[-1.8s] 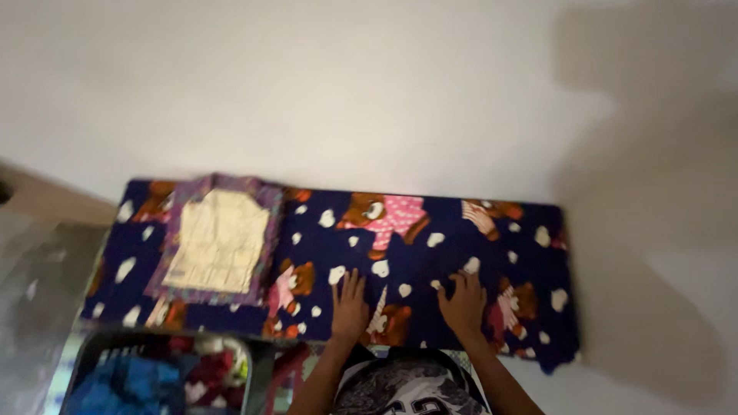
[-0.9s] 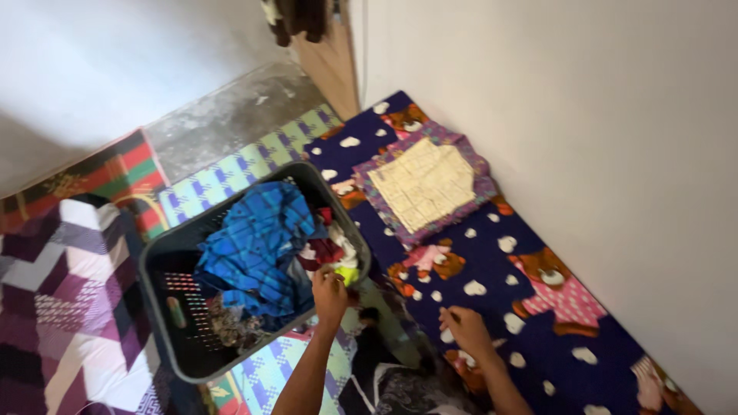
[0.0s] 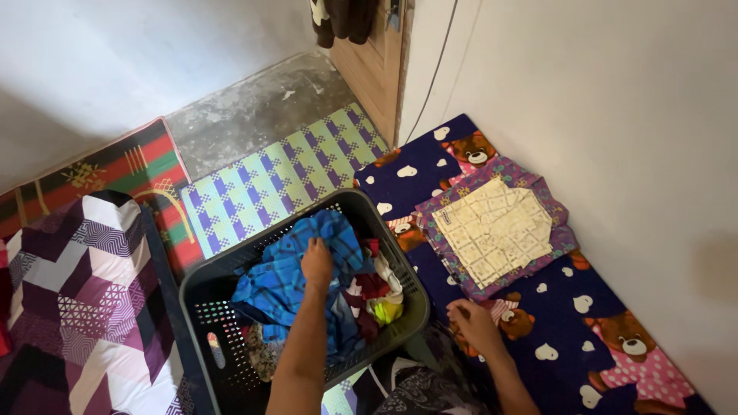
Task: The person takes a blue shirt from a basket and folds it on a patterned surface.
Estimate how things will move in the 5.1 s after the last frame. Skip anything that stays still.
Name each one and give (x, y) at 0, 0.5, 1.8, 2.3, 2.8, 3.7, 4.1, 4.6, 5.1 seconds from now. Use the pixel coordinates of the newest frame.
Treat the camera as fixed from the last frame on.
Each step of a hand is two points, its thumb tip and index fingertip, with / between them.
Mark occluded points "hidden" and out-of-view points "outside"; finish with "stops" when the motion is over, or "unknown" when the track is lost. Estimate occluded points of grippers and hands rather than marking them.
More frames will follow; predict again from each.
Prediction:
blue plaid shirt: (294, 280) (304, 288) outside outside outside outside outside outside outside
left hand: (324, 245)/(323, 241) (353, 261)/(347, 263) (536, 338)/(529, 337) outside/(654, 406) outside (618, 332)/(613, 319) outside outside outside
right hand: (453, 309)/(451, 308) (437, 314)/(433, 312) outside/(639, 407) outside outside outside outside outside outside

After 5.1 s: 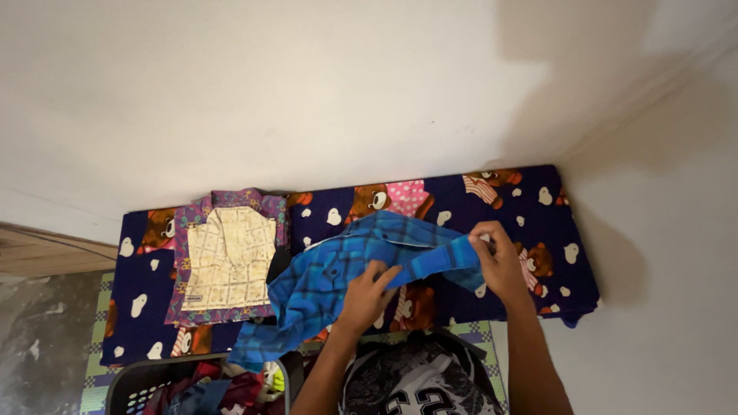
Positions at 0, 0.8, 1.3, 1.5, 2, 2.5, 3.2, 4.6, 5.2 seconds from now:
blue plaid shirt: (357, 259) (354, 261) (357, 260) (363, 255) (391, 257) (387, 264) (358, 289) (418, 241) (411, 242)
left hand: (398, 290)/(399, 268) (388, 273)/(389, 262) (387, 279)/(392, 269) (384, 288)/(388, 271) (315, 275)/(314, 256) (277, 271)/(250, 272) (304, 290)/(280, 275) (337, 232)/(326, 226) (360, 280)/(343, 276)
right hand: (470, 238)/(472, 236) (453, 264)/(452, 252) (459, 269)/(452, 261) (467, 267)/(464, 258) (518, 256)/(517, 247) (471, 232)/(472, 228) (385, 251)/(386, 251) (508, 201)/(526, 191) (492, 265)/(497, 277)

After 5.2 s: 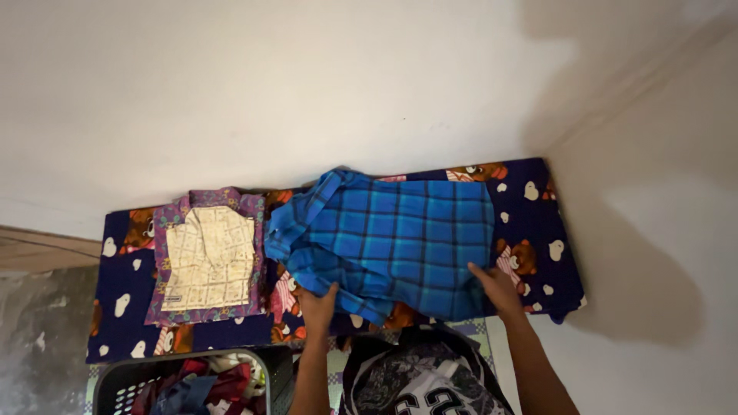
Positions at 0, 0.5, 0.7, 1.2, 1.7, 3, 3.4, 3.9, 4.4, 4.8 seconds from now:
blue plaid shirt: (390, 244) (393, 246) (394, 248) (397, 256) (404, 258) (402, 250) stops
left hand: (336, 283)/(321, 279) (328, 286)/(313, 281) (321, 287)/(313, 280) (298, 321)/(314, 320) (316, 332)/(313, 338) (306, 306)/(308, 309) (298, 312)/(301, 316) (328, 295)/(325, 288) (352, 278)/(349, 268) (351, 279)/(349, 270)
right hand: (472, 267)/(479, 279) (466, 274)/(468, 270) (479, 263)/(486, 255) (492, 242)/(498, 240) (492, 257)/(498, 250) (518, 275)/(524, 262) (514, 268)/(523, 265) (508, 211)/(514, 209) (479, 181)/(483, 173) (478, 164)/(483, 159)

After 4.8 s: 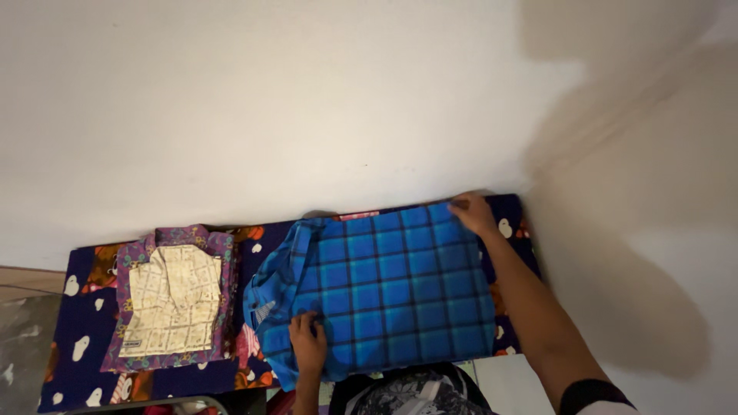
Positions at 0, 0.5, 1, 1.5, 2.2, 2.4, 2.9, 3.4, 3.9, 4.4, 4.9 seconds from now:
blue plaid shirt: (371, 292) (374, 294) (374, 294) (375, 296) (375, 300) (371, 297) (368, 291) (373, 289) (370, 303) (370, 317) (370, 317)
left hand: (316, 323)/(314, 313) (347, 318)/(343, 297) (347, 316)/(340, 293) (315, 310)/(301, 289) (259, 276)/(248, 271) (250, 266)/(221, 260) (276, 249)/(257, 227) (255, 241)/(252, 228) (252, 271)/(245, 261) (265, 347)/(257, 338) (288, 375)/(286, 374)
right hand: (451, 204)/(457, 198) (377, 280)/(380, 253) (432, 267)/(447, 241) (435, 266)/(453, 242) (437, 266)/(453, 242) (443, 248)/(454, 228) (448, 216)/(453, 203) (453, 212)/(455, 206) (463, 228)/(465, 222) (470, 267)/(469, 261) (464, 276)/(464, 270)

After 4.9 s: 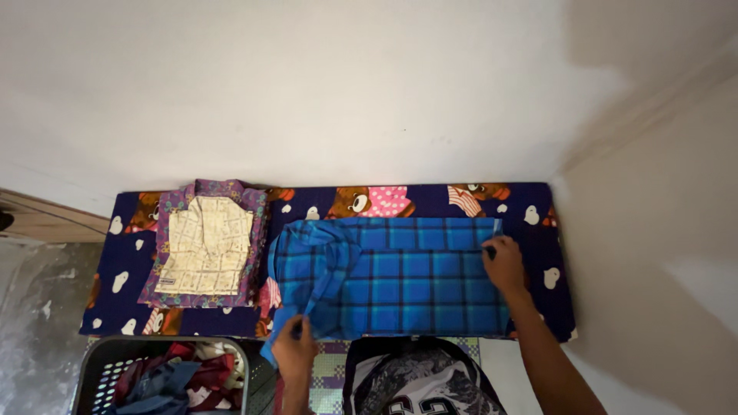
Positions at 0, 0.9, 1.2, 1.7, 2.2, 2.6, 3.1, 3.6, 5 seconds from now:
blue plaid shirt: (389, 278) (390, 278) (390, 281) (389, 275) (389, 277) (391, 272) (390, 263) stops
left hand: (308, 320)/(305, 319) (355, 312)/(354, 310) (356, 313)/(358, 309) (335, 254)/(339, 261) (313, 248)/(320, 253) (296, 221)/(299, 233) (296, 226)/(284, 211) (329, 234)/(312, 218) (378, 249)/(358, 221)
right hand: (485, 250)/(485, 244) (384, 300)/(371, 297) (380, 303)/(374, 303) (388, 283)/(396, 280) (422, 276)/(431, 268) (418, 250)/(420, 231) (419, 247)/(421, 228) (419, 250)/(420, 230) (450, 235)/(468, 208)

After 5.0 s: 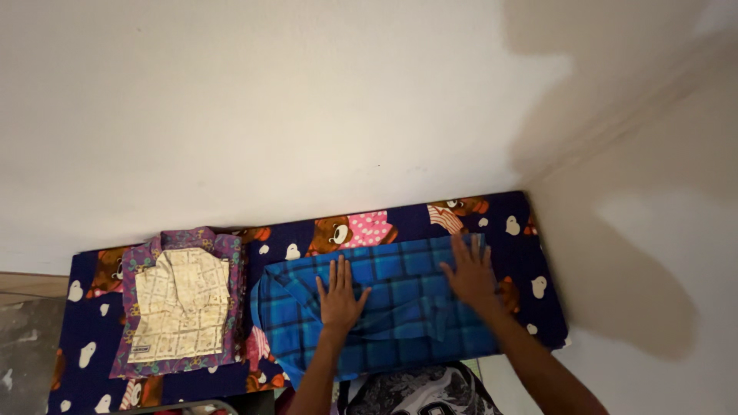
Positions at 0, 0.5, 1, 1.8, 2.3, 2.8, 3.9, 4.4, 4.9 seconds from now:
left hand: (368, 288)/(344, 262) (349, 283)/(334, 262) (306, 297)/(296, 280) (304, 309)/(301, 285) (304, 308)/(298, 282) (299, 284)/(293, 275) (298, 270)/(296, 264) (370, 284)/(357, 260) (345, 279)/(325, 257)
right hand: (440, 264)/(454, 235) (415, 289)/(419, 262) (429, 352)/(421, 310) (436, 358)/(434, 356) (430, 346)/(425, 342) (457, 254)/(452, 251) (453, 259)/(460, 255) (385, 289)/(386, 261) (379, 293)/(384, 262)

